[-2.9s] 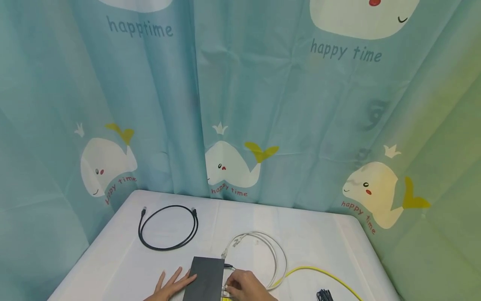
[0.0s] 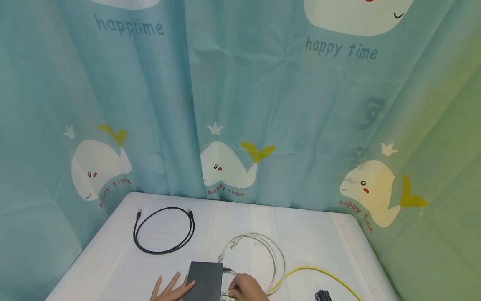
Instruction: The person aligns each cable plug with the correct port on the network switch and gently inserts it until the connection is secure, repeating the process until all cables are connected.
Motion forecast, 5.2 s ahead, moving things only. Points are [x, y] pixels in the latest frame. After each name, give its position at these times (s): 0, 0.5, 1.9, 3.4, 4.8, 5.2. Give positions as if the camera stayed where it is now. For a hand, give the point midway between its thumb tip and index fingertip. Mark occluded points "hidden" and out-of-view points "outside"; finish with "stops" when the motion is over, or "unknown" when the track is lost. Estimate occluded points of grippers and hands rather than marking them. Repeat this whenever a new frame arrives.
right hand: [229, 296] [228, 297] [226, 292] [216, 253] [203, 247] [200, 246]

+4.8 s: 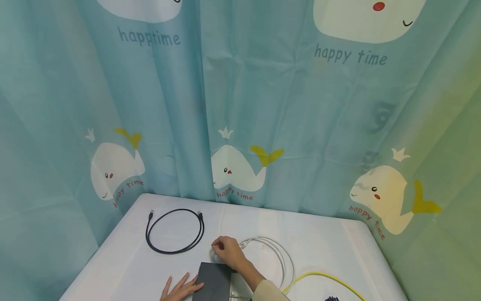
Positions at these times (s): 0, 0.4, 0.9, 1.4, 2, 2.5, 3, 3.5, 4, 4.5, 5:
right hand: [212, 248] [209, 247] [206, 246] [205, 243] [201, 242] [199, 242] [197, 247] [195, 252] [202, 237] stops

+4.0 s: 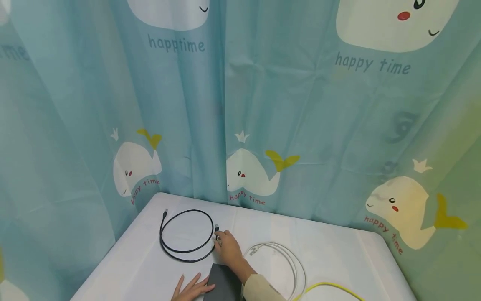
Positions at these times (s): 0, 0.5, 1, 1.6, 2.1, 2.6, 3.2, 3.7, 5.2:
black ethernet cable: [188, 237] [188, 236] [189, 236] [190, 238] [190, 238] [190, 238] [190, 238] [191, 239] [204, 241]
right hand: [214, 239] [215, 239] [214, 242] [218, 243] [223, 237] [220, 238] [222, 237] [223, 239] [240, 217]

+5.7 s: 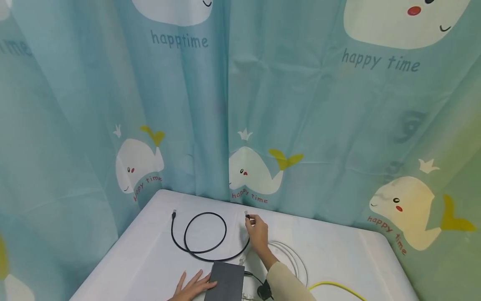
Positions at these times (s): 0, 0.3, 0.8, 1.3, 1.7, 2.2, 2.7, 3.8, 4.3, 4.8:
black ethernet cable: [207, 239] [209, 239] [214, 239] [218, 239] [226, 237] [234, 237] [239, 237] [242, 241] stops
right hand: [247, 219] [249, 218] [255, 221] [262, 223] [269, 224] [273, 229] [273, 234] [265, 253] [261, 267] [255, 281]

